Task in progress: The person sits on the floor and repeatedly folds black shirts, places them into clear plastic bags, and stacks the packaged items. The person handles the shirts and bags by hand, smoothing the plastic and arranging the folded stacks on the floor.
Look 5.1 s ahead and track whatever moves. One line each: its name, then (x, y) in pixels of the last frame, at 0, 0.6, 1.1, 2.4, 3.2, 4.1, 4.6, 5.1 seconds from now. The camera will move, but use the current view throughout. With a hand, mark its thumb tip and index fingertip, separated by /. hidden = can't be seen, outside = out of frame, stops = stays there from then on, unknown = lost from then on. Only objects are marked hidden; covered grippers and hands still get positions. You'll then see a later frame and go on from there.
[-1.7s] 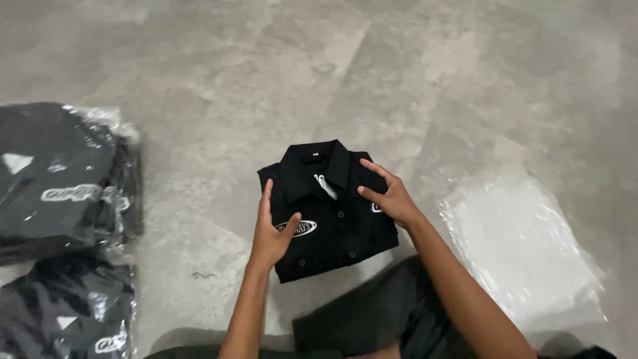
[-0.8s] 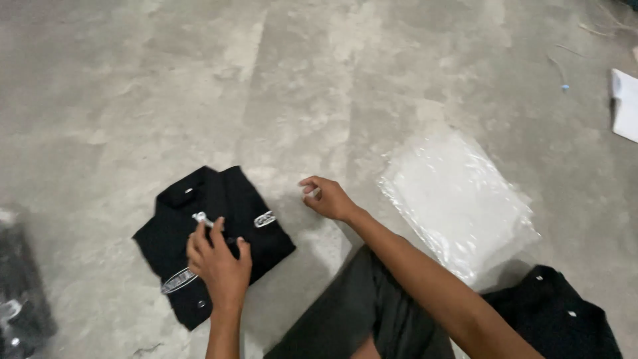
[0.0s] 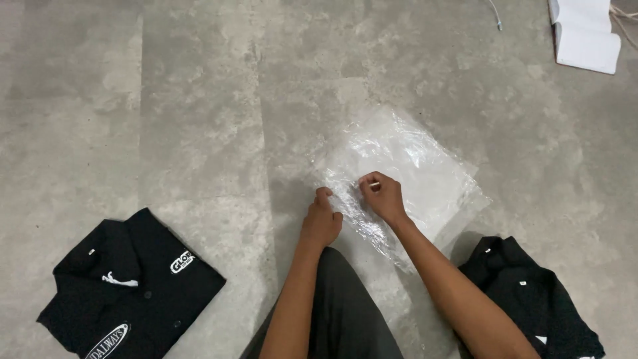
folded black collared shirt: (132, 294) (132, 294) (132, 294) (132, 294) (132, 294) (148, 301) (195, 245) (191, 248)
clear plastic bag: (399, 187) (394, 179) (389, 178) (50, 334) outside outside outside outside
left hand: (335, 213)/(330, 194) (330, 190)/(328, 159) (328, 171)/(326, 166) (58, 334)/(60, 332) outside outside/(147, 346) outside outside/(112, 351)
right hand: (360, 182)/(359, 183) (370, 177)/(369, 179) (365, 178)/(364, 178) (122, 303)/(133, 282) outside (183, 281)/(188, 271) (222, 272)/(242, 274) (173, 217)/(165, 200)

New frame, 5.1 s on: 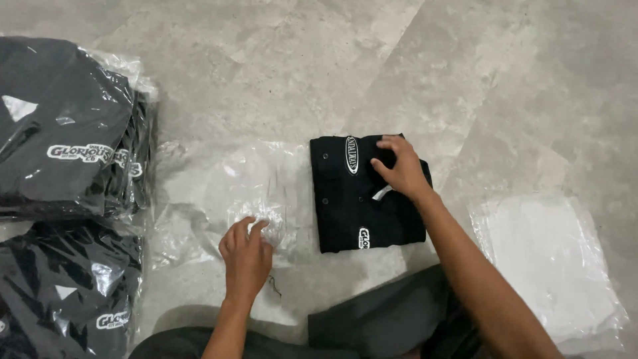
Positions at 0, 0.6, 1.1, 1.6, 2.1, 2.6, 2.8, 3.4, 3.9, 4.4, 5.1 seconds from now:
folded black collared shirt: (367, 193) (371, 210) (404, 127) (380, 190) (377, 189) (385, 176) (385, 167) (388, 163) (393, 193) (371, 217) (344, 221)
clear plastic bag: (231, 202) (229, 206) (228, 209) (230, 210) (233, 209) (232, 210) (232, 209) (233, 207) (245, 200) (240, 199) (233, 194)
left hand: (261, 245)/(266, 224) (265, 243)/(265, 223) (265, 247)/(265, 226) (265, 248)/(266, 226) (268, 247)/(268, 226) (268, 248)/(268, 227) (268, 248)/(268, 227) (268, 247)/(269, 227) (267, 248)/(273, 226) (286, 241)/(277, 228) (275, 227)/(274, 230)
right hand: (374, 161)/(377, 145) (378, 191)/(373, 183) (419, 135)/(425, 123) (374, 218)/(369, 202) (393, 218)/(388, 220) (392, 202)/(378, 175) (395, 185)/(390, 169) (392, 176)/(403, 141) (395, 207)/(392, 174) (370, 233)/(375, 190) (369, 247)/(366, 202)

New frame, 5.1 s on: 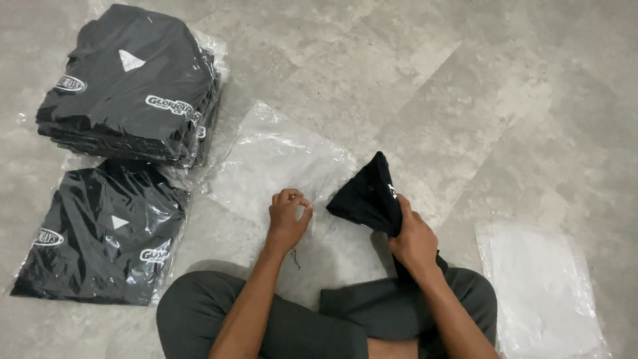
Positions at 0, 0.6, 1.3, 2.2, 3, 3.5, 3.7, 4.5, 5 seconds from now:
folded black collared shirt: (377, 207) (370, 211) (345, 207) (336, 206) (334, 196) (325, 186) (309, 164) (285, 142) (294, 148)
clear plastic bag: (279, 172) (275, 168) (266, 179) (276, 161) (290, 151) (291, 154) (291, 152) (283, 148) (294, 151)
left hand: (310, 207)/(307, 210) (307, 202)/(305, 204) (323, 196)/(313, 181) (325, 188)/(325, 185) (320, 223)/(272, 213) (313, 224)/(295, 209) (310, 221)/(291, 206) (312, 218)/(290, 203) (295, 210)/(271, 204)
right hand: (394, 235)/(398, 195) (373, 233)/(390, 198) (361, 240)/(359, 194) (353, 224)/(342, 189) (341, 214)/(351, 187) (331, 196)/(346, 178) (315, 176)/(325, 171) (282, 155)/(306, 107) (314, 165)/(327, 140)

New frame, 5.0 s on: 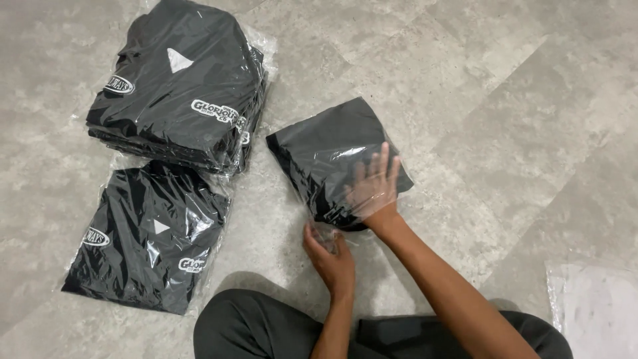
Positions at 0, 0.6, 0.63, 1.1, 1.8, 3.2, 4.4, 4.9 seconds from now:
folded black collared shirt: (337, 163) (332, 150) (332, 150) (332, 152) (338, 159) (378, 186) (380, 184) (375, 183)
clear plastic bag: (337, 167) (332, 157) (332, 157) (335, 159) (341, 165) (377, 194) (380, 186) (374, 185)
left hand: (333, 232)/(308, 222) (323, 235)/(323, 221) (323, 235)/(323, 221) (327, 242)/(305, 222) (328, 240)/(304, 208) (334, 255)/(344, 253) (331, 262)/(328, 260) (325, 233)/(324, 233)
right hand: (358, 183)/(375, 156) (301, 197)/(313, 156) (301, 196)/(312, 155) (368, 194)/(383, 171) (415, 204)/(415, 201) (422, 254)/(424, 258) (443, 254)/(444, 256) (436, 230)/(433, 233)

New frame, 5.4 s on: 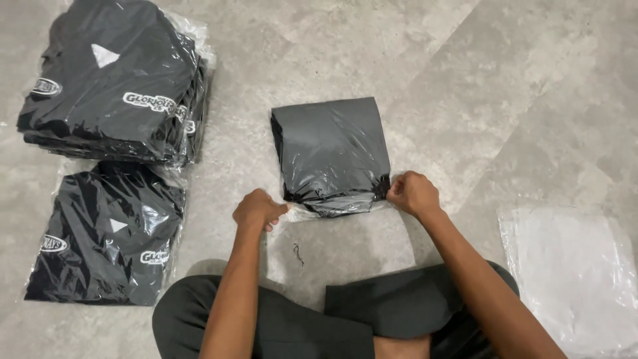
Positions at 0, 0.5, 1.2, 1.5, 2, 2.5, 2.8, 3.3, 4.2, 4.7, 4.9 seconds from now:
folded black collared shirt: (331, 157) (332, 159) (331, 154) (328, 154) (330, 154) (330, 155) (331, 155) (329, 155) (327, 172) (352, 211) (347, 212)
clear plastic bag: (331, 160) (332, 161) (331, 155) (328, 155) (331, 155) (330, 156) (331, 156) (329, 156) (327, 173) (352, 211) (347, 212)
left hand: (286, 210)/(275, 218) (284, 209)/(276, 216) (345, 199)/(337, 157) (344, 196)/(336, 155) (345, 196)/(336, 156) (344, 195)/(336, 155) (344, 193)/(335, 154) (344, 186)/(334, 152) (362, 200)/(368, 201) (324, 198)/(320, 188) (306, 198)/(302, 182)
right hand: (389, 195)/(394, 194) (396, 198)/(404, 194) (345, 195)/(340, 161) (342, 197)/(335, 160) (343, 195)/(334, 159) (345, 194)/(335, 161) (345, 194)/(336, 160) (343, 190)/(336, 157) (368, 180)/(370, 167) (409, 243)/(406, 235) (420, 243)/(392, 240)

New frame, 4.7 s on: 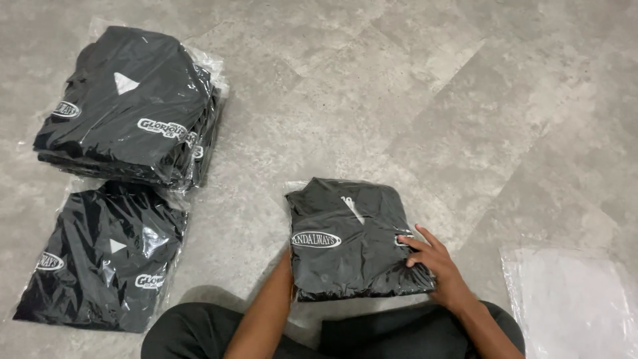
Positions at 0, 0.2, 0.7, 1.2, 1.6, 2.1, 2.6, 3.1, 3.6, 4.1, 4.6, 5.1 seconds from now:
folded black collared shirt: (354, 240) (349, 241) (344, 239) (342, 238) (342, 238) (348, 236) (262, 222) (88, 262) (119, 249) (89, 256) hidden hidden
clear plastic bag: (354, 240) (349, 241) (344, 239) (342, 238) (342, 238) (348, 236) (262, 222) (88, 262) (119, 249) (89, 256) hidden hidden
left hand: (327, 224)/(323, 214) (308, 224)/(305, 208) (338, 236)/(334, 207) (338, 233)/(331, 204) (338, 232)/(331, 203) (307, 233)/(283, 218) (208, 220)/(199, 213) (6, 255)/(2, 246) (61, 229)/(47, 217) (160, 232)/(152, 218) (463, 311)/(474, 304) outside
right hand: (411, 277)/(408, 269) (422, 277)/(394, 273) (350, 246)/(356, 213) (342, 242)/(350, 209) (342, 241)/(349, 209) (392, 220)/(412, 213) (300, 210)/(304, 207) (131, 236)/(152, 240) (176, 222)/(186, 224) (309, 242)/(309, 235) (516, 318)/(515, 302) outside

